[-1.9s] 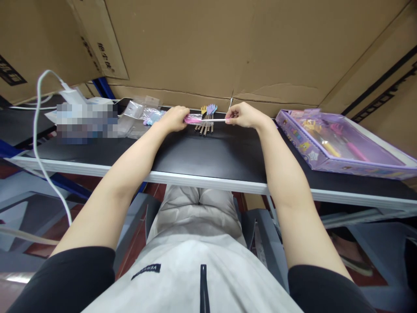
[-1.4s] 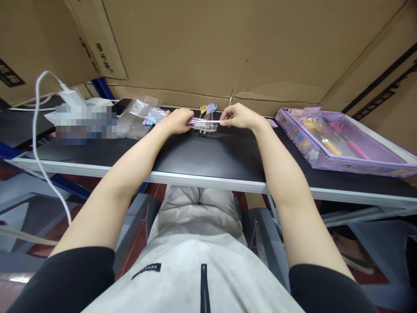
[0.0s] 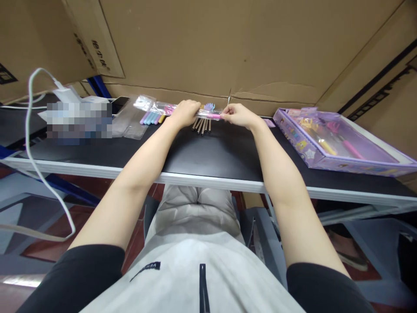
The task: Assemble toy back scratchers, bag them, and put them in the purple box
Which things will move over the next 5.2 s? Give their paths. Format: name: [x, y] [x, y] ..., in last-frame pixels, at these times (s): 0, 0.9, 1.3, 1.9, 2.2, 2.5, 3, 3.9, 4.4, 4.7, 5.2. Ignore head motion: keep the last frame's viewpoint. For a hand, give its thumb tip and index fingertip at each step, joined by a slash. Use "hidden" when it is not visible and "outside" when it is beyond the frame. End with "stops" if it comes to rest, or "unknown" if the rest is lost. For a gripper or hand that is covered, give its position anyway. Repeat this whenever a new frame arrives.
pink toy back scratcher: [195, 113] [193, 117] [195, 117] [197, 117] [200, 120] [200, 121] [202, 122] [202, 123] [200, 118] [198, 114] [196, 117]
clear plastic bag: [177, 111] [179, 115] [183, 116] [186, 116] [193, 118] [195, 118] [199, 117] [196, 117] [197, 111] [197, 106] [199, 110]
left hand: [194, 115]/[198, 114] [196, 119]/[202, 117] [198, 118]/[203, 117] [199, 118]/[205, 117] [205, 120]/[209, 121] [206, 120]/[209, 122] [205, 121]/[209, 119] [180, 108]/[180, 102] [196, 108]/[192, 103] [199, 114]/[192, 100] [195, 118]/[201, 108]
right hand: [214, 118]/[220, 118] [211, 94]/[211, 105] unknown

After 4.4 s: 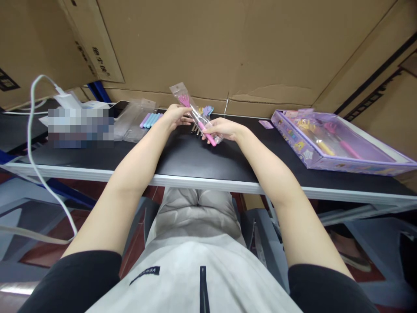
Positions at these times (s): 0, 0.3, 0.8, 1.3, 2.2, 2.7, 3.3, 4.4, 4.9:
pink toy back scratcher: [199, 121] [197, 116] [195, 120] [194, 119] [191, 125] stops
clear plastic bag: [195, 114] [196, 109] [198, 112] [198, 113] [198, 122] [197, 123] stops
small purple label: [266, 124] [266, 124] [266, 124] [266, 124] [266, 124] [266, 124] [265, 123] [265, 122] [261, 108]
left hand: [195, 111]/[191, 106] [197, 117]/[191, 103] [194, 121]/[200, 110] [201, 123]/[199, 112] [193, 131]/[199, 122] [190, 133]/[197, 120] [188, 133]/[198, 124] [188, 133]/[197, 124] [184, 132]/[196, 125]
right hand: [196, 134]/[202, 134] [192, 126]/[196, 128] [188, 133]/[188, 135] [183, 134]/[187, 137] [258, 113]/[257, 111] [277, 123]/[275, 118] [265, 127]/[272, 123] [272, 126]/[276, 123] [264, 109]/[264, 110]

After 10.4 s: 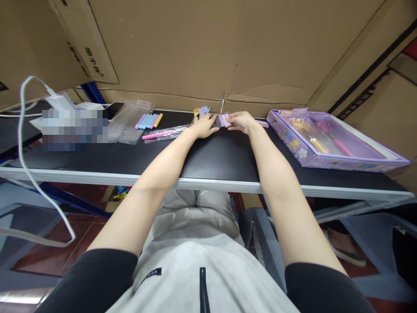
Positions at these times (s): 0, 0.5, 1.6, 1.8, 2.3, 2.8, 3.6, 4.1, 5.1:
pink toy back scratcher: [174, 132] [174, 132] [174, 132] [174, 132] [174, 132] [174, 132] [185, 131] [182, 111] [185, 115]
clear plastic bag: [178, 132] [178, 132] [178, 132] [178, 132] [178, 132] [173, 132] [192, 130] [187, 105] [179, 110]
small purple label: [225, 120] [223, 120] [221, 121] [220, 121] [220, 121] [220, 122] [219, 121] [201, 69] [150, 88]
left hand: [217, 129]/[217, 115] [218, 130]/[219, 115] [217, 129]/[217, 113] [217, 129]/[217, 110] [217, 130]/[217, 107] [215, 124]/[213, 112] [187, 133]/[186, 130] [186, 109]/[183, 106] [179, 98]/[178, 102]
right hand: [226, 122]/[225, 119] [223, 119]/[225, 119] [226, 114]/[225, 116] [223, 118]/[224, 119] [222, 119]/[225, 120] [222, 120]/[226, 120] [220, 119]/[226, 119] [218, 110]/[224, 112] [203, 135]/[211, 133]

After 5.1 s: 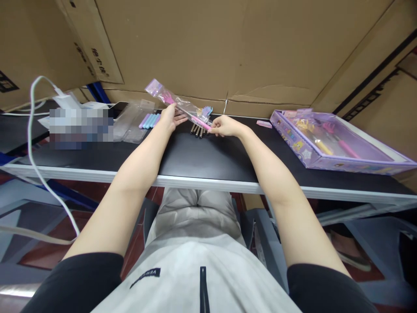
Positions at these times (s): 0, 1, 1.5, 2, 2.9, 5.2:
pink toy back scratcher: [189, 115] [187, 112] [187, 111] [186, 111] [195, 109] [330, 137]
clear plastic bag: [182, 110] [179, 107] [181, 107] [181, 107] [189, 107] [325, 131]
small purple label: [154, 88] [149, 87] [151, 88] [150, 91] [167, 94] [312, 109]
left hand: [183, 98]/[181, 102] [169, 98]/[169, 99] [173, 94]/[172, 99] [178, 100]/[175, 101] [190, 99]/[189, 104] [196, 123]/[197, 125]
right hand: [206, 135]/[214, 133] [210, 129]/[215, 130] [211, 129]/[215, 129] [203, 122]/[205, 110] [206, 121]/[203, 116] [212, 117]/[213, 113]

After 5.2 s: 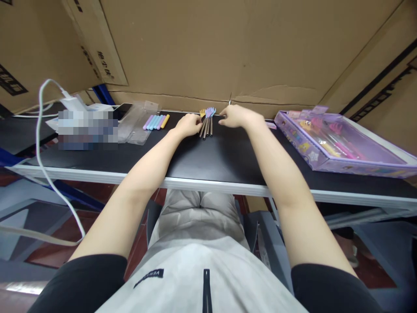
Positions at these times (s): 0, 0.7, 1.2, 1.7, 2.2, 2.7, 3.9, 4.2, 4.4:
yellow handle grip: [165, 122] [161, 119] [159, 117] [194, 122] [193, 123] [192, 123] [201, 112] [204, 109] [210, 115]
yellow claw on metal rod: [201, 117] [201, 117] [201, 117] [201, 117] [200, 121] [199, 120] [197, 110] [220, 111] [226, 114]
left hand: [199, 124]/[200, 126] [174, 123]/[169, 113] [172, 126]/[170, 118] [196, 126]/[193, 128] [195, 128]/[193, 129] [195, 130]/[192, 129] [188, 119]/[186, 113] [203, 119]/[204, 117] [209, 125]/[207, 124]
right hand: [216, 119]/[217, 114] [206, 131]/[200, 127] [205, 132]/[200, 128] [205, 134]/[199, 128] [205, 134]/[199, 129] [205, 134]/[198, 129] [205, 131]/[201, 125] [216, 106]/[214, 115] [226, 101]/[224, 112]

